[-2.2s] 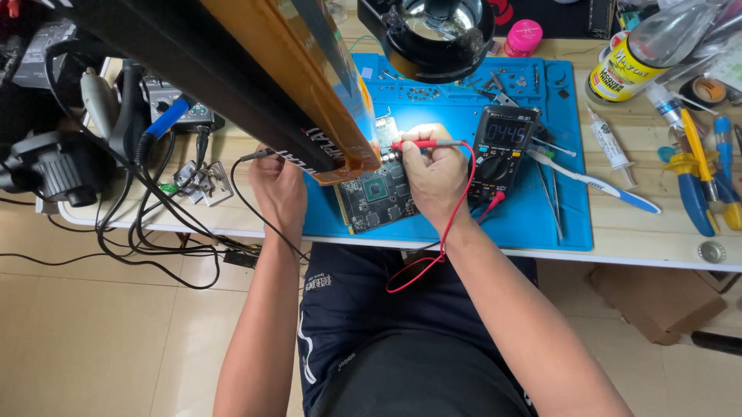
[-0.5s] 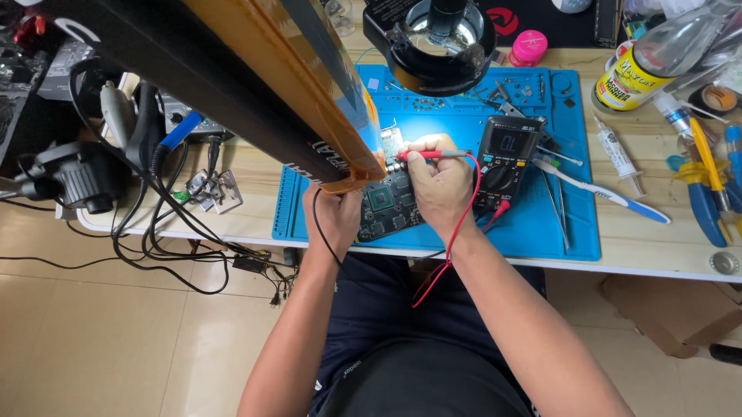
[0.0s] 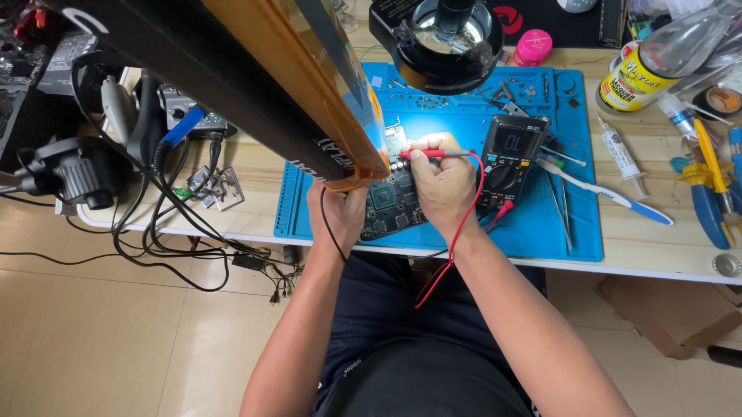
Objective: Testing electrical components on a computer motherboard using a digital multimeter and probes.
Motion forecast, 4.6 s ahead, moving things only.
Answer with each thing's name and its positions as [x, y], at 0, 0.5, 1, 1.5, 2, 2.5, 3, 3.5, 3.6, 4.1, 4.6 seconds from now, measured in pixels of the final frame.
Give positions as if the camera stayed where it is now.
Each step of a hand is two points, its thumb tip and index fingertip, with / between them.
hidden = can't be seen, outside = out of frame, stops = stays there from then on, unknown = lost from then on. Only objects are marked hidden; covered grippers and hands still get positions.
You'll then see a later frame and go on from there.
left hand: [359, 171]/[358, 171] [362, 169]/[357, 162] [364, 168]/[358, 156] [364, 170]/[359, 158] [362, 167]/[358, 157] [361, 168]/[353, 155] [364, 167]/[354, 154] [364, 167]/[353, 153] [367, 166]/[355, 152] [366, 167]/[355, 154] [367, 169]/[356, 159]

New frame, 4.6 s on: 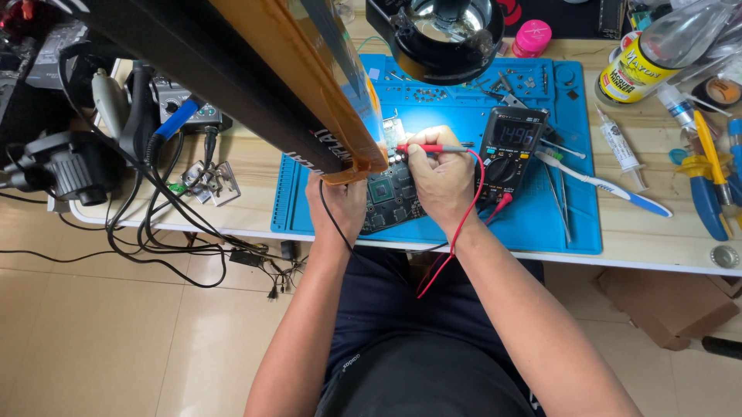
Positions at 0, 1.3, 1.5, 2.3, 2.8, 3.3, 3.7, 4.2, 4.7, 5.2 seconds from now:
left hand: [364, 163]/[353, 154] [361, 166]/[359, 158] [366, 157]/[363, 152] [365, 152]/[359, 145] [369, 149]/[366, 144] [369, 151]/[363, 140] stops

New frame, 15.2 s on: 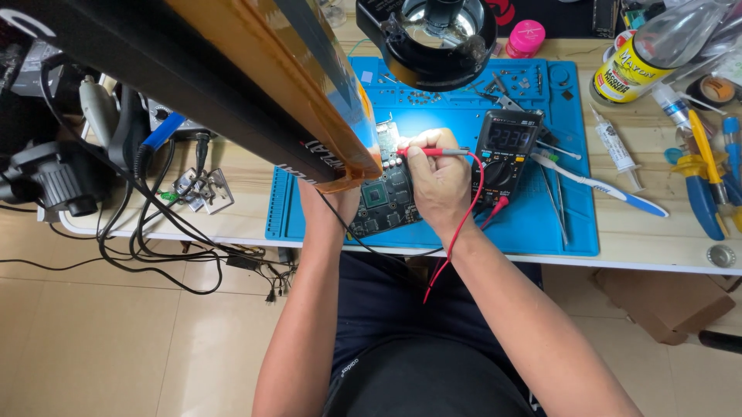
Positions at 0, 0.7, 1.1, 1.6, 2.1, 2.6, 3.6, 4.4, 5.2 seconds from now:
right hand: [415, 145]/[416, 144] [412, 145]/[412, 147] [412, 144]/[411, 146] [414, 145]/[412, 147] [413, 145]/[411, 147] [411, 146]/[411, 147] [409, 144]/[410, 143] [407, 146]/[407, 146] [402, 146]/[398, 144]

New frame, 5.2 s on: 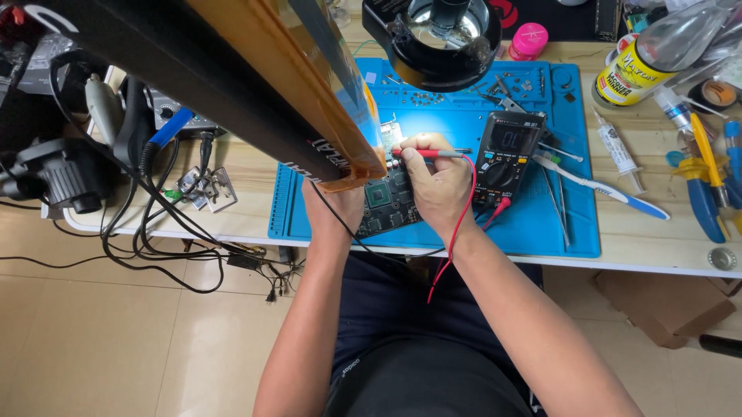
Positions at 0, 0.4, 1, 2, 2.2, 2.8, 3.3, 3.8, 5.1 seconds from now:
left hand: [364, 152]/[358, 141] [363, 152]/[356, 139] [363, 152]/[354, 138] [366, 155]/[354, 142] [367, 155]/[354, 143] [372, 158]/[360, 147] [363, 161]/[358, 154] stops

